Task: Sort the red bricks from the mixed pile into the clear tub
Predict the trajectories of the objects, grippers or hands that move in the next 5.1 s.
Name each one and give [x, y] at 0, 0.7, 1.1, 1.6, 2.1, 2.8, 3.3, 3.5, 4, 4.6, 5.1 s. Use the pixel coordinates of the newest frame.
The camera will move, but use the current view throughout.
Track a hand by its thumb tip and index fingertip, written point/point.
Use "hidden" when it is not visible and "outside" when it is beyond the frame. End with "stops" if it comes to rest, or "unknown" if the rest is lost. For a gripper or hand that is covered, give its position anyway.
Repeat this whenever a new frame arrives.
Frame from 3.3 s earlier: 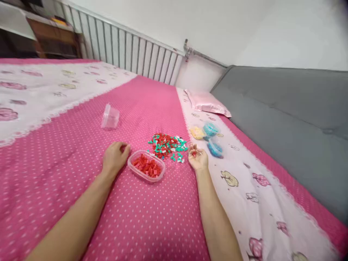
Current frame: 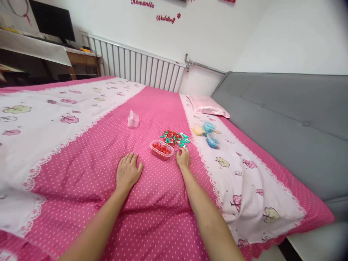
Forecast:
clear tub of red bricks: [162, 150] [159, 150] [157, 147] [156, 143] [156, 144] [156, 144] [154, 142] [155, 142] [159, 138] stops
left hand: [141, 163]/[137, 155] [141, 162]/[137, 155] [141, 162]/[137, 154] [142, 162]/[138, 154] [179, 164]/[176, 158] stops
right hand: [179, 152]/[178, 148] [162, 161]/[168, 156] [157, 159]/[162, 154] [152, 153]/[160, 153] [167, 139]/[165, 138] [171, 145]/[168, 146] [160, 149]/[159, 143] [163, 146]/[162, 146] [172, 143]/[170, 142] [162, 152]/[164, 150] [184, 139]/[181, 137]

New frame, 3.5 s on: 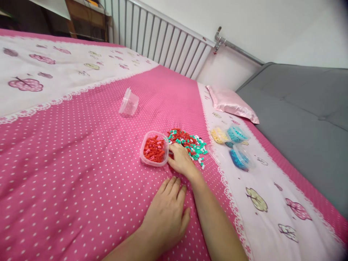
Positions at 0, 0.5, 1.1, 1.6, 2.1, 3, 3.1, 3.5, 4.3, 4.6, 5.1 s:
clear tub of red bricks: [154, 149] [162, 149] stops
right hand: [166, 155]/[166, 153] [184, 157]/[181, 152] [163, 170]/[167, 166] [205, 153]/[199, 146] [187, 157]/[184, 155] [195, 156]/[194, 151] [195, 156]/[195, 152] [194, 157]/[193, 150] [199, 152]/[196, 148] [198, 154]/[194, 149] [196, 157]/[194, 151]

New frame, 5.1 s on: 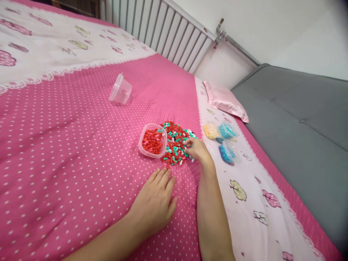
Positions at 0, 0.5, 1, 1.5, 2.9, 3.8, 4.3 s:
right hand: [187, 151]/[185, 145] [189, 142]/[184, 137] [182, 146]/[180, 142] [184, 138]/[187, 136] [182, 145]/[180, 142] [185, 134]/[187, 131] [187, 132]/[189, 131]

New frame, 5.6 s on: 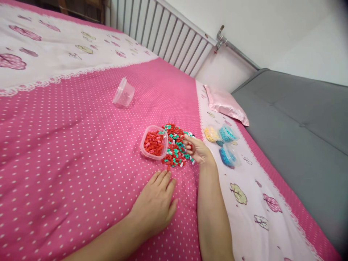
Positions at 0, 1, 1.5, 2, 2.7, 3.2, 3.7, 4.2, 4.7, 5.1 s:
handful of red bricks: [189, 146] [191, 147] hidden hidden [194, 141] hidden hidden hidden [197, 136] [195, 144]
right hand: [184, 135]/[184, 138] [184, 137]/[184, 139] [177, 148]/[178, 149] [180, 140]/[178, 141] [199, 133]/[199, 131] [184, 145]/[185, 146] [181, 152]/[181, 152] [180, 142]/[183, 141] [199, 128]/[198, 130] [191, 131]/[190, 133]

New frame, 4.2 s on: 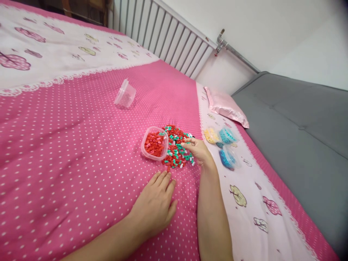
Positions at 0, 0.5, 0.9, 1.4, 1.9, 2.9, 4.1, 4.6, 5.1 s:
handful of red bricks: hidden [197, 138] [195, 145] hidden hidden hidden [191, 146] hidden hidden
right hand: [180, 143]/[183, 142] [199, 130]/[198, 131] [191, 133]/[191, 135] [180, 151]/[177, 149] [179, 151]/[177, 151] [178, 145]/[178, 146] [187, 135]/[185, 135] [177, 148]/[173, 144] [176, 148]/[174, 147]

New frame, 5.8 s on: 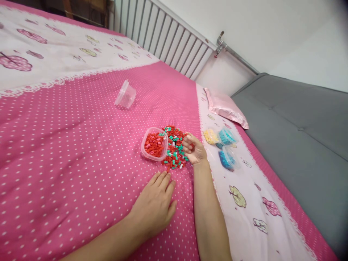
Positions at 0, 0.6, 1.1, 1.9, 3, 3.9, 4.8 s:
right hand: [187, 137]/[188, 136] [197, 134]/[195, 133] [176, 150]/[176, 146] [177, 144]/[178, 141] [198, 137]/[198, 135] [182, 156]/[182, 156] [178, 155]/[180, 152]

